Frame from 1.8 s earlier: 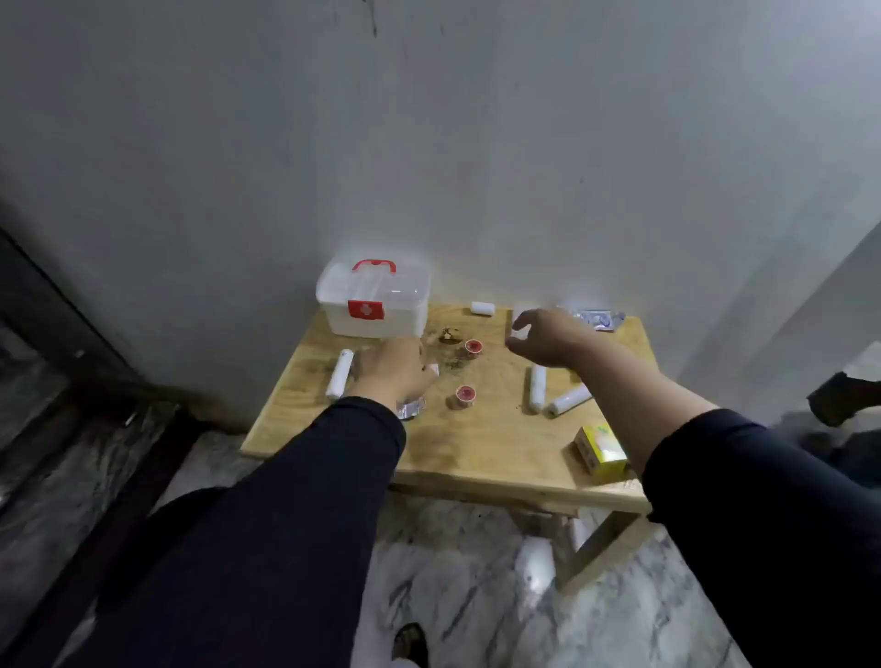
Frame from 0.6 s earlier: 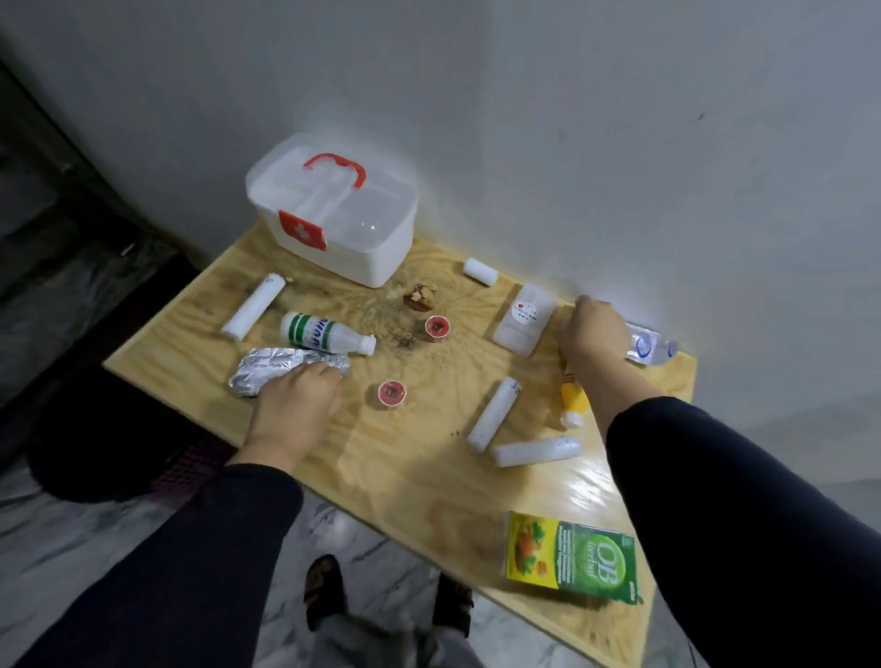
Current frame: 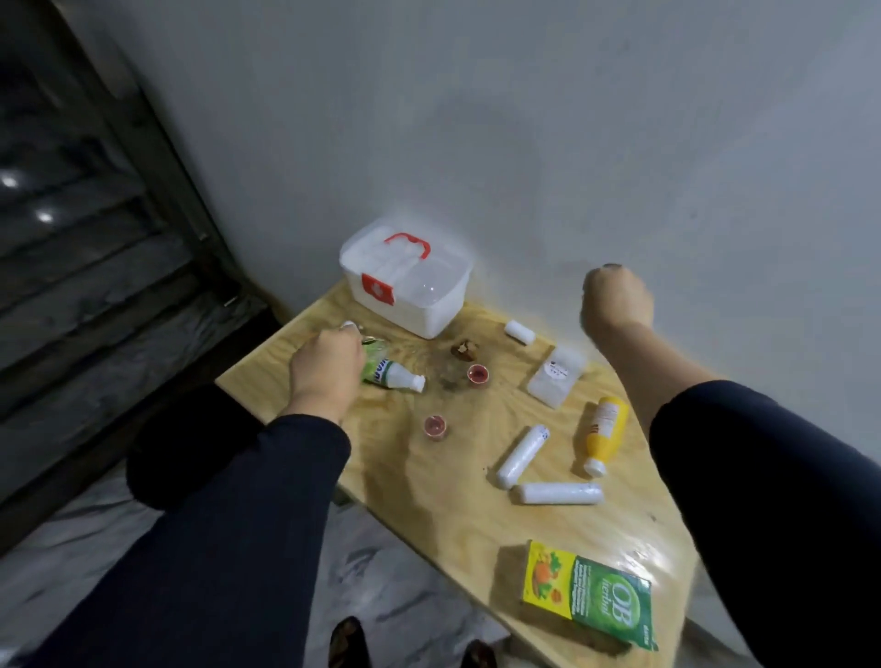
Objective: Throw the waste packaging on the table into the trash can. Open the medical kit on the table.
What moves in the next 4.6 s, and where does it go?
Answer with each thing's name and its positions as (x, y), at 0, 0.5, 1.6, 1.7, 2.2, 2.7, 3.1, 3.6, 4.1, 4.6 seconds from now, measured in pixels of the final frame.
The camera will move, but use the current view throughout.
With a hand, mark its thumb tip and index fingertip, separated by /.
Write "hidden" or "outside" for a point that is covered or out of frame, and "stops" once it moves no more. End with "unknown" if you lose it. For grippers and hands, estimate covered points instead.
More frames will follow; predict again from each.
silver and green foil wrapper: (369, 353) (220, 301) (110, 369) (124, 387) hidden hidden hidden hidden hidden hidden
clear wrapper with blue print: (611, 267) (332, 290) (199, 403) (211, 421) (218, 447) (218, 447) hidden hidden hidden hidden
white medical kit with clear lid and red latch: (406, 277) (406, 277) (406, 277) (406, 277) (406, 277) (406, 277) (406, 277) (405, 271) (403, 272) (387, 272)
left hand: (349, 342)/(349, 349) (198, 276)/(206, 283) (101, 375)/(102, 375) (112, 384)/(117, 385) (123, 367)/(130, 361) (202, 245)/(220, 232) (316, 260)/(338, 236) (349, 265)/(378, 231) (351, 266)/(375, 232) (348, 225)/(369, 190)
right hand: (608, 300)/(598, 303) (333, 242)/(327, 242) (168, 362)/(165, 363) (168, 377)/(173, 373) (158, 358)/(167, 350) (237, 255)/(251, 243) (363, 283)/(376, 259) (381, 300)/(392, 252) (373, 307)/(384, 270) (374, 283)/(380, 240)

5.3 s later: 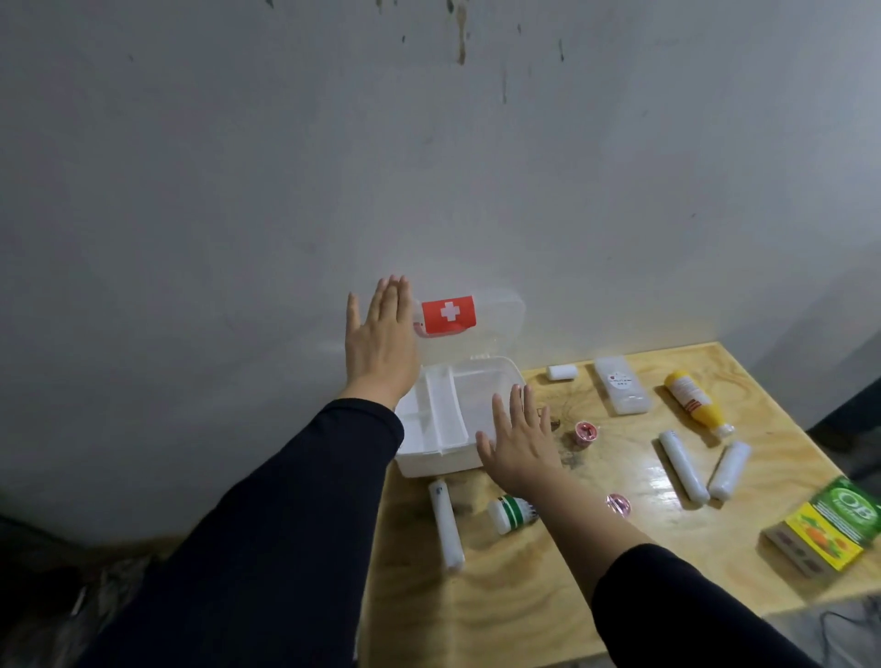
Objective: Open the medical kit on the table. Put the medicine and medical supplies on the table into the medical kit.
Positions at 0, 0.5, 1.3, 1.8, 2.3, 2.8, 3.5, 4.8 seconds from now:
green and yellow medicine box: (830, 526) (830, 526) (830, 526) (833, 494) (817, 439) (613, 370) (471, 401) (467, 419)
left hand: (403, 327)/(396, 269) (412, 317)/(407, 264) (672, 520)/(667, 480) (748, 513)/(734, 488) (746, 471)/(727, 440) (558, 419)/(539, 392) (469, 440)/(423, 399) (476, 441)/(418, 403)
right hand: (478, 427)/(499, 388) (484, 424)/(501, 384) (773, 542)/(799, 527) (797, 505)/(844, 487) (831, 476)/(857, 442) (638, 390)/(639, 339) (475, 406)/(477, 375) (621, 401)/(654, 396)

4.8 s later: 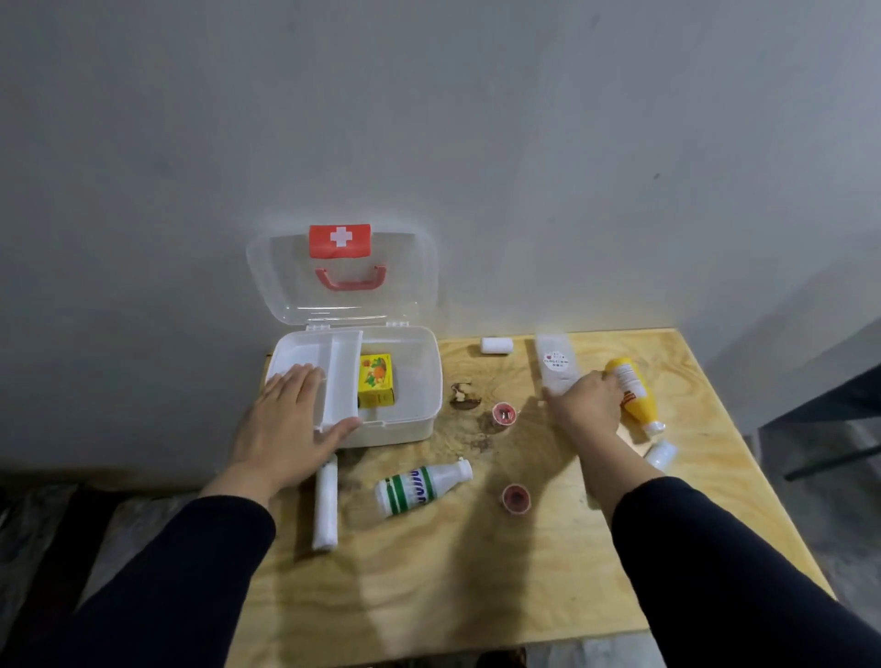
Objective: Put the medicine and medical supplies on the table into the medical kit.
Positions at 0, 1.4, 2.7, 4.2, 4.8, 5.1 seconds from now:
flat translucent packet with label: (557, 365) (387, 359) (374, 367) (374, 367) hidden hidden
white bottle with green label: (420, 488) (420, 488) (422, 488) (406, 366) (414, 358) (418, 354)
left hand: (359, 418)/(316, 367) (355, 414)/(314, 362) (351, 415)/(314, 369) (352, 414)/(315, 364) (513, 357)/(494, 330) (591, 396)/(574, 370)
right hand: (550, 385)/(589, 383) (416, 371)/(421, 353) (468, 487)/(454, 459) (412, 348)/(402, 321) (593, 371)/(581, 354) (644, 398)/(661, 377)

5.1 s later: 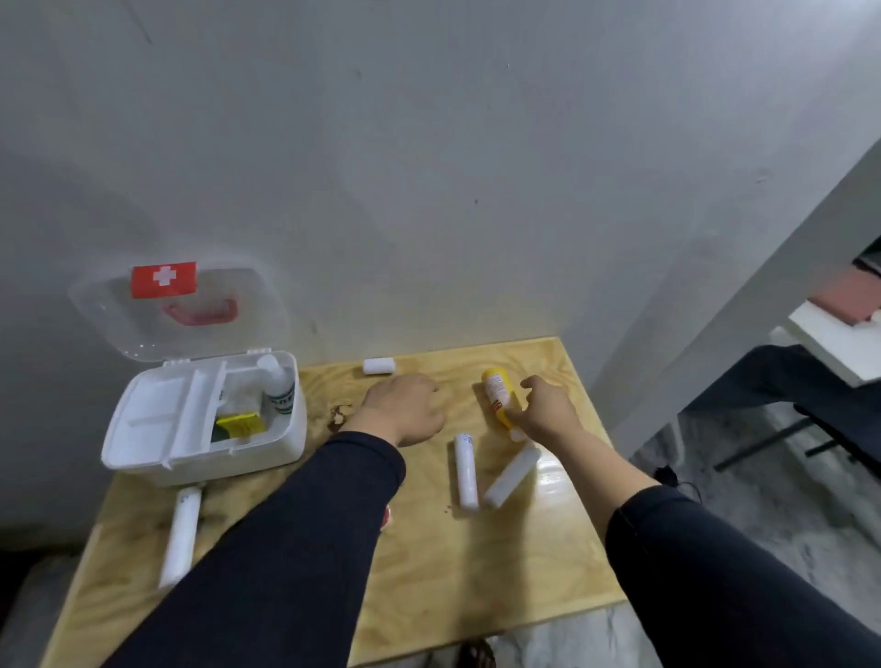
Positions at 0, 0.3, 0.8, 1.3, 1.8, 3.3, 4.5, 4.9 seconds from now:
yellow bottle with white cap: (501, 399) (503, 393) (492, 366) (320, 342) (261, 410) (270, 407) stops
pair of white gauze rolls: (489, 472) (489, 472) (489, 472) (489, 472) (489, 472) (467, 469) (235, 355) (209, 399)
left hand: (443, 408)/(437, 385) (460, 423)/(449, 408) (445, 403)/(432, 380) (282, 391)/(276, 372) (240, 431)/(214, 420) (428, 455)/(431, 439) (205, 416)/(204, 379) (187, 439)/(166, 409)
right hand: (504, 405)/(526, 384) (517, 406)/(524, 395) (493, 346)/(487, 330) (316, 308)/(315, 287) (258, 394)/(253, 369) (462, 461)/(492, 452) (219, 375)/(252, 317) (211, 421)/(211, 362)

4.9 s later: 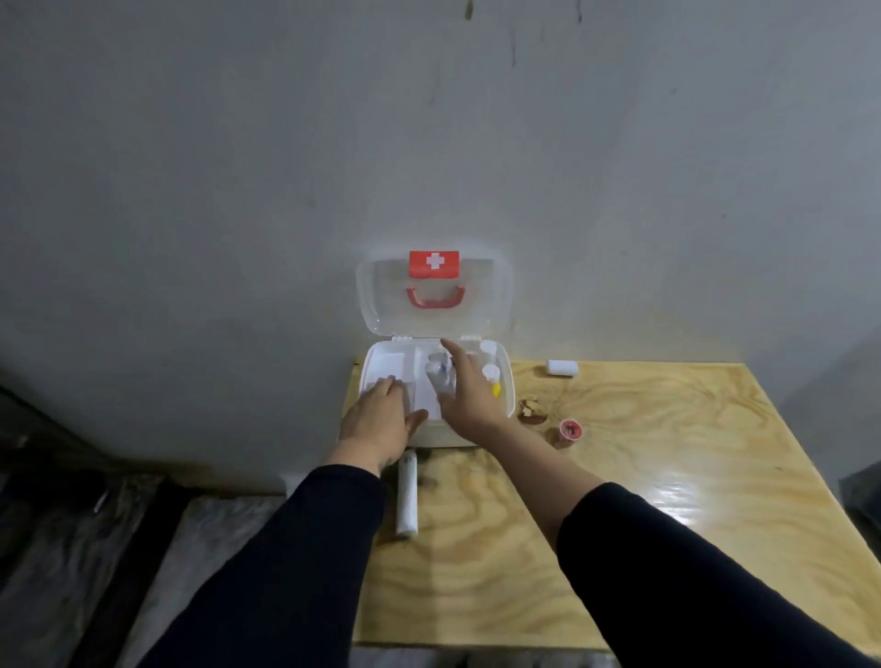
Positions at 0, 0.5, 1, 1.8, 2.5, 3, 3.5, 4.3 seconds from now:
pair of white gauze rolls: (440, 372) (449, 388) (453, 402) (453, 402) (453, 402) (453, 402) (453, 402) hidden
long white gauze roll: (407, 493) (407, 493) (405, 502) (515, 448) (550, 390) (549, 384) (472, 339) (400, 373)
short white gauze roll: (562, 368) (562, 368) (562, 368) (562, 368) hidden hidden (483, 336) hidden
left hand: (426, 404)/(399, 375) (424, 407)/(401, 382) (378, 436)/(373, 396) (438, 411)/(417, 375) (440, 394)/(417, 364) (440, 396)/(417, 365) (399, 394)/(368, 357) (393, 404)/(364, 362)
right hand: (445, 392)/(446, 340) (451, 406)/(441, 362) (404, 458)/(400, 452) (532, 458)/(522, 449) (571, 389)/(550, 365) (564, 379)/(544, 367) (465, 344)/(470, 327) (400, 375)/(398, 351)

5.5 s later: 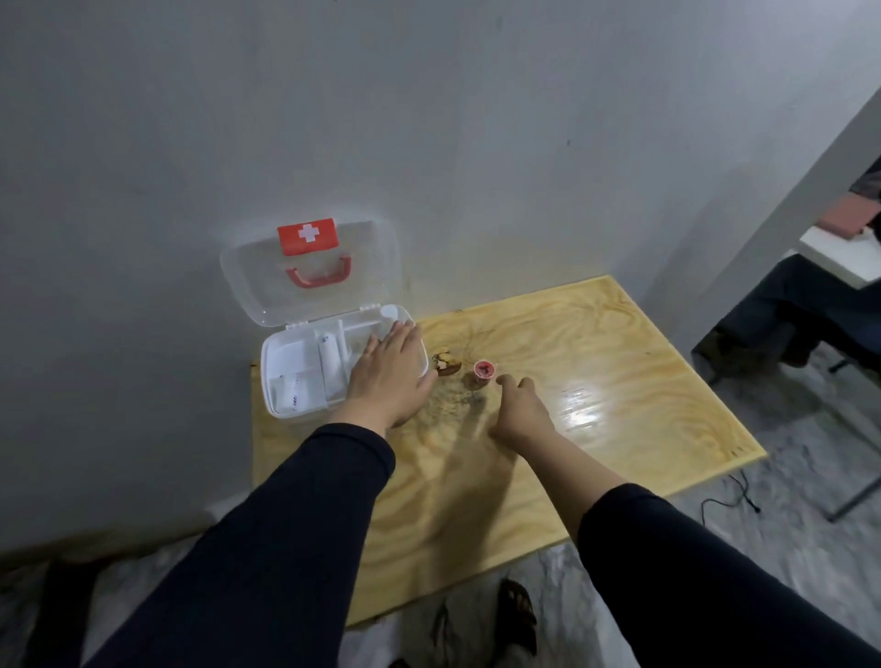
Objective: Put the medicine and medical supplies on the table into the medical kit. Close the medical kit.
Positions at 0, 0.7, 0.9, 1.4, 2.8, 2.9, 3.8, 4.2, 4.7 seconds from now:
white medical kit with clear lid and red latch: (335, 342) (335, 342) (335, 342) (335, 342) (332, 341) (335, 336) (342, 370) (343, 371) (336, 345)
small red tape roll: hidden hidden (448, 316) (283, 341) (293, 357) (293, 357) hidden hidden hidden
small red tape roll: (483, 370) (484, 358) (454, 309) (293, 334) (271, 347) (271, 347) hidden hidden hidden
left hand: (435, 362)/(415, 317) (427, 362)/(414, 316) (387, 359)/(371, 313) (313, 388)/(266, 352) (257, 270)/(209, 228) (272, 264)/(233, 223) (312, 350)/(302, 327) (333, 386)/(307, 339) (333, 369)/(303, 312)
right hand: (502, 423)/(500, 383) (487, 365)/(475, 347) (452, 314)/(443, 299) (295, 346)/(279, 325) (336, 252)/(325, 211) (327, 253)/(316, 208) (397, 393)/(370, 358) (366, 384)/(365, 343) (355, 369)/(358, 312)

